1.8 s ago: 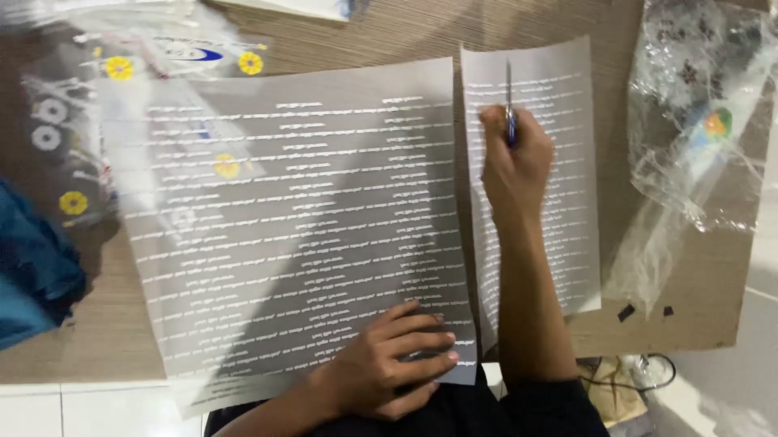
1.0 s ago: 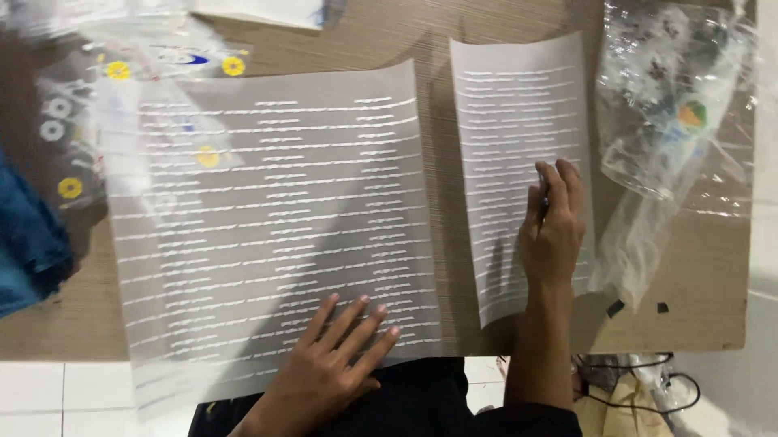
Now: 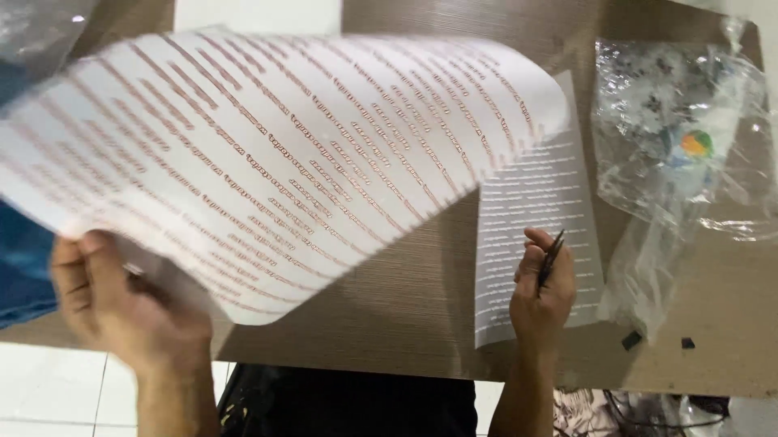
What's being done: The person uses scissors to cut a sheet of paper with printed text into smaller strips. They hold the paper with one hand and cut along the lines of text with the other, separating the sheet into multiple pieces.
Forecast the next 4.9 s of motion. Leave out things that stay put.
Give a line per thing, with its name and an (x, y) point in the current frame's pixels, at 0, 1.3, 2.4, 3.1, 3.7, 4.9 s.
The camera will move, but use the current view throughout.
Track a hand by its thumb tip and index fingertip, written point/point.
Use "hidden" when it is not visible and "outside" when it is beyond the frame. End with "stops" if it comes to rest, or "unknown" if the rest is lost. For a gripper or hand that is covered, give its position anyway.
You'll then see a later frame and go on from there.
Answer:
large translucent sheet with printed text: (298, 158) (308, 222) (293, 215) (292, 211) (287, 206) (288, 204)
small dark blue scissors: (548, 261) (476, 266) (473, 264) (461, 264) (459, 266) (456, 269)
left hand: (98, 236)/(81, 229) (205, 267)/(121, 228) (177, 207)/(138, 148) (170, 203)/(128, 144) (168, 202)/(120, 147) (174, 199)/(116, 146)
right hand: (538, 250)/(529, 234) (452, 259)/(444, 261) (451, 258)/(443, 261) (440, 262)/(434, 263) stops

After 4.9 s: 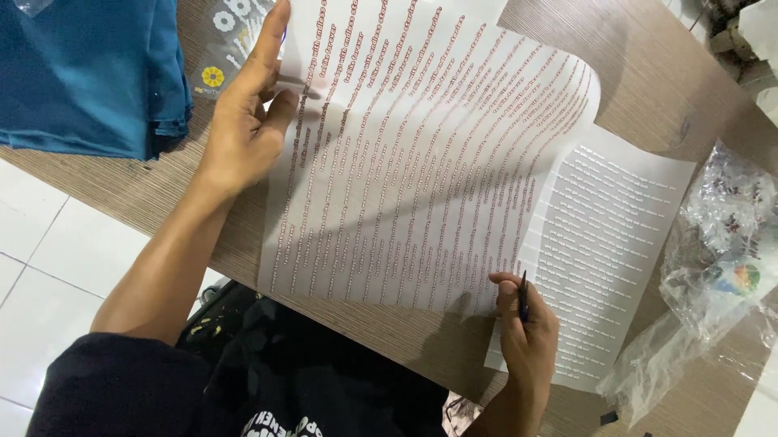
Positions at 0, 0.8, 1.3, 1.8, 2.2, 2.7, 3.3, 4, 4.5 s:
large translucent sheet with printed text: (411, 164) (408, 138) (472, 124) (498, 229) (489, 223) (506, 217) (536, 220) (504, 220) (510, 206)
small dark blue scissors: (523, 299) (502, 299) (492, 301) (599, 357) (574, 351) (598, 352) (639, 376) (624, 359) (477, 317)
left hand: (293, 98)/(280, 11) (276, 80)/outside (371, 236)/(347, 248) (503, 375)/(547, 426) (487, 349)/(534, 381) (410, 266)/(450, 263) (385, 281)/(419, 280) (443, 169)/(441, 103) (502, 233)/(497, 230)
right hand: (507, 288)/(492, 281) (484, 287)/(469, 271) (475, 289)/(459, 271) (608, 365)/(571, 350) (534, 335)/(552, 352) (557, 333)/(572, 350) (598, 348)/(611, 357) (587, 345)/(599, 333) (460, 313)/(466, 285)

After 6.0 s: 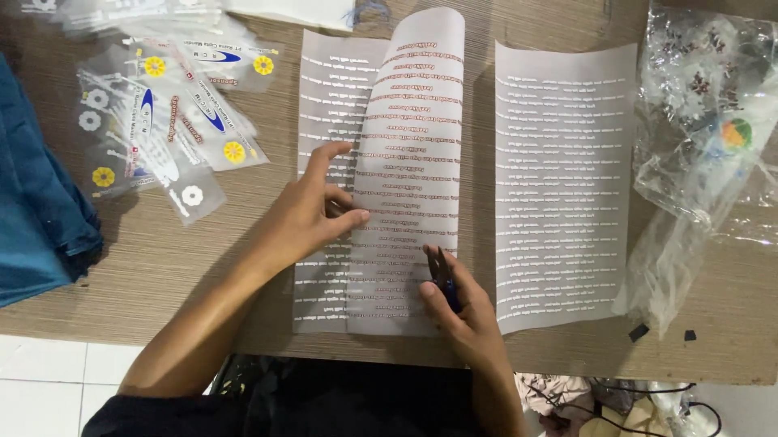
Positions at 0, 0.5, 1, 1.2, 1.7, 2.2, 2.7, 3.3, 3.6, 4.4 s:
large translucent sheet with printed text: (383, 182) (391, 188) (386, 186) (390, 189) (397, 199) (421, 202) (395, 190) (348, 189) (358, 190) (354, 195)
small dark blue scissors: (442, 277) (457, 258) (464, 269) (470, 292) (471, 342) (496, 363) (492, 357) (490, 341) (480, 376) (440, 328)
left hand: (369, 218)/(351, 152) (372, 214)/(362, 150) (371, 213)/(364, 147) (370, 214)/(365, 146) (372, 216)/(364, 144) (445, 235)/(444, 144) (396, 251)/(407, 182) (357, 269)/(343, 180) (375, 279)/(372, 218) (420, 330)/(420, 294)
right hand: (426, 286)/(430, 247) (439, 267)/(458, 211) (455, 281)/(452, 225) (462, 301)/(448, 251) (465, 352)/(442, 310) (479, 368)/(472, 327) (472, 370)/(468, 326) (474, 354)/(469, 341) (491, 365)/(463, 372) (449, 326)/(433, 355)

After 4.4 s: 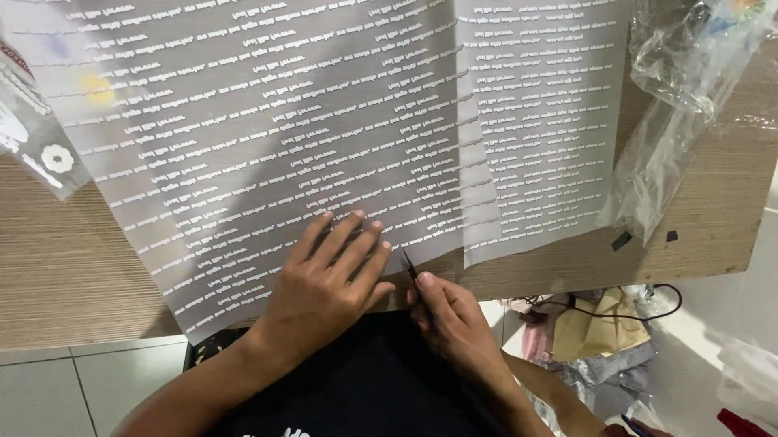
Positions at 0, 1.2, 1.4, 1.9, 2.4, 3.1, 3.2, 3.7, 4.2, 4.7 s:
large translucent sheet with printed text: (286, 134) (287, 140) (288, 139) (287, 140) (282, 138) (271, 133) (269, 134) (265, 132) (258, 130) (257, 128)
small dark blue scissors: (415, 277) (413, 268) (412, 265) (409, 257) (406, 251) (399, 241) (397, 237) (395, 230) (389, 218) (387, 211)
left hand: (392, 283)/(386, 245) (388, 270)/(396, 265) (387, 268)/(396, 265) (393, 268)/(395, 260) (390, 273)/(390, 259) (379, 275)/(380, 260) (378, 273)/(380, 260) (375, 275)/(376, 258) (365, 275)/(367, 260) (363, 273)/(366, 261)
right hand: (424, 274)/(410, 306) (419, 270)/(416, 306) (418, 268)/(413, 304) (416, 261)/(410, 296) (411, 255)/(402, 292) (407, 242)/(405, 285) (406, 241)/(408, 284) (402, 234)/(400, 283) (399, 223)/(399, 270) (395, 212)/(397, 257)

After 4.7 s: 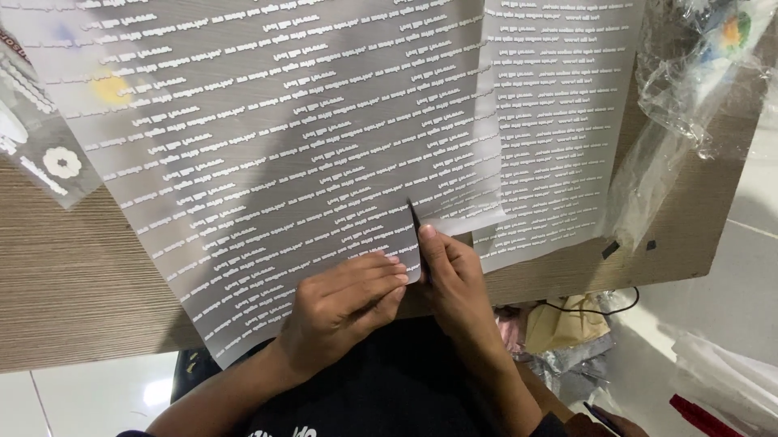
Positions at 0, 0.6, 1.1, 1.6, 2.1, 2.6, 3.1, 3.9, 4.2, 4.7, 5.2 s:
large translucent sheet with printed text: (298, 142) (298, 139) (294, 139) (290, 136) (292, 135) (291, 133) (291, 133) (290, 130) (289, 128) stops
small dark blue scissors: (417, 226) (414, 212) (410, 197) (404, 183) (401, 170) (397, 151) (394, 145) (388, 126) (384, 116) (381, 104) (376, 93)
left hand: (403, 292)/(407, 280) (403, 291)/(405, 285) (400, 294)/(402, 290) (399, 295)/(399, 292) (400, 297)/(400, 294) (399, 296)/(400, 293) (398, 297)/(398, 295) stops
right hand: (425, 227)/(427, 272) (423, 213)/(426, 255) (420, 199)/(416, 242) (415, 184)/(417, 231) (410, 171)/(422, 218) (406, 154)/(412, 204) (405, 147)/(402, 195) (399, 127)/(400, 183) (397, 118)/(399, 175) (392, 105)/(390, 167) (390, 92)/(385, 157)

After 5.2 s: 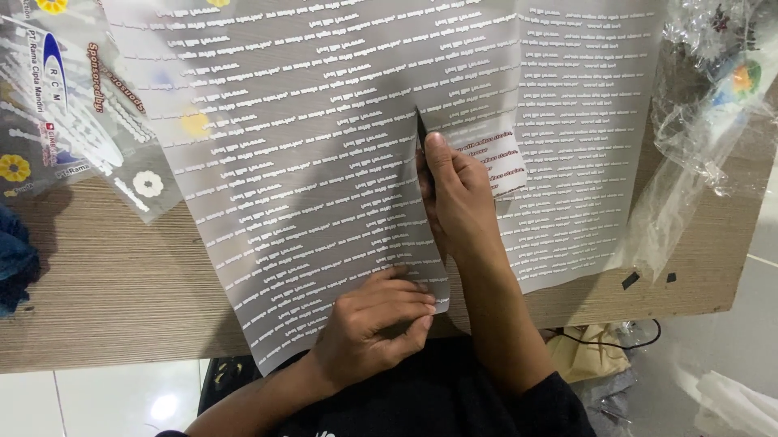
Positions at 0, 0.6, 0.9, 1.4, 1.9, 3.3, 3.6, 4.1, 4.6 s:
small dark blue scissors: (422, 132) (417, 119) (416, 115) (415, 107) (411, 96) (405, 65) (403, 58) (402, 45) (400, 37)
right hand: (434, 132)/(426, 187) (427, 122)/(432, 177) (426, 117)/(431, 170) (428, 107)/(421, 163) (424, 94)/(417, 153) (418, 63)/(418, 129) (416, 57)/(417, 121) (413, 45)/(420, 114) (413, 36)/(404, 101)

